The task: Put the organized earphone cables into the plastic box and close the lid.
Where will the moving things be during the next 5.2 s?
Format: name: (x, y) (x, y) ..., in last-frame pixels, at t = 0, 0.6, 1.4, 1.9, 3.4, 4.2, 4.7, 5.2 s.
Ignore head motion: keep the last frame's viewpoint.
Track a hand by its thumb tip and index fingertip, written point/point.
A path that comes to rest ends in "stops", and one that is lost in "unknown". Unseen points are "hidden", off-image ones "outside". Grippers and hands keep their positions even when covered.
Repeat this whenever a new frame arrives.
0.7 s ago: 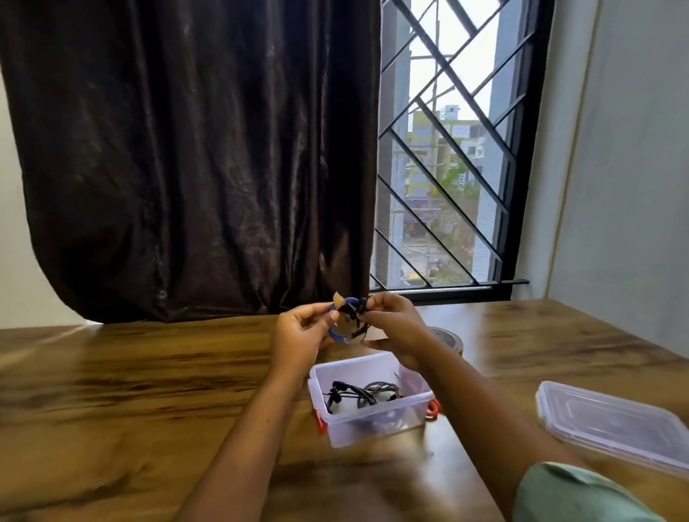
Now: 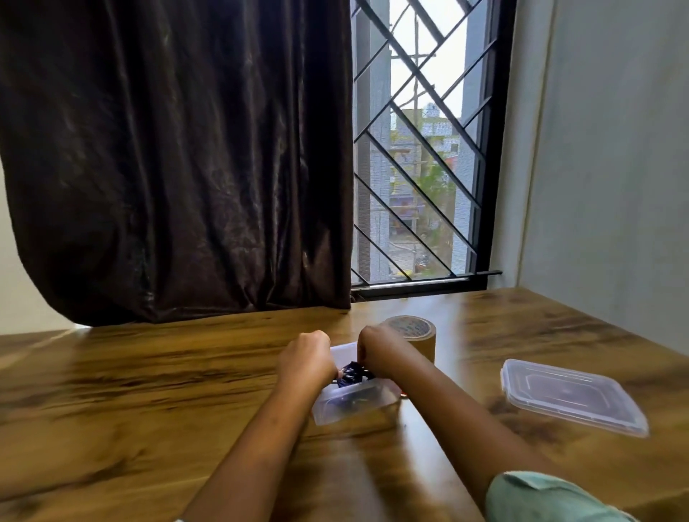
clear plastic lid: (574, 395) (574, 395) (495, 351) (353, 353) (350, 363) stops
left hand: (344, 371)/(329, 360) (457, 362)/(462, 358) (464, 344)/(451, 318) (322, 361)/(312, 347) (310, 375)/(302, 373) (305, 379)/(299, 375) (298, 375)/(297, 372) (298, 371)/(297, 379)
right hand: (363, 356)/(359, 352) (528, 357)/(521, 355) (548, 367)/(539, 347) (394, 342)/(384, 327) (386, 367)/(388, 355) (379, 366)/(387, 371) (378, 365)/(400, 367) (379, 358)/(401, 360)

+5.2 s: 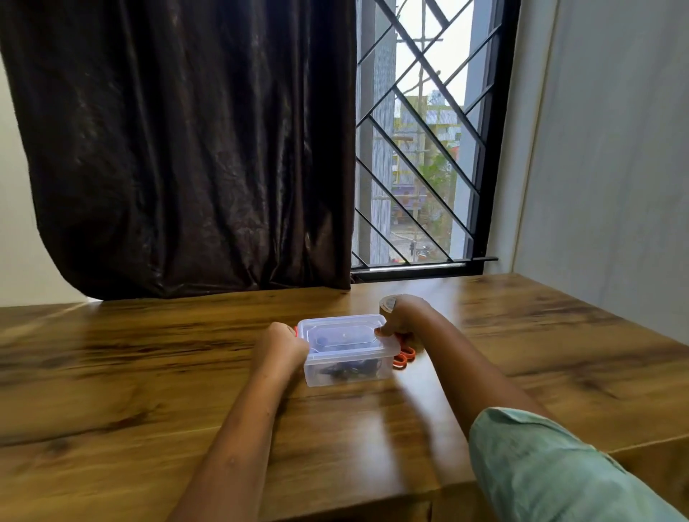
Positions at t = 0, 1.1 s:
clear plastic lid: (347, 337) (314, 289)
clear plastic box with red latches: (348, 361) (313, 302)
left hand: (300, 339)/(300, 346) (278, 298)/(273, 297)
right hand: (375, 329)/(396, 331) (349, 287)/(346, 290)

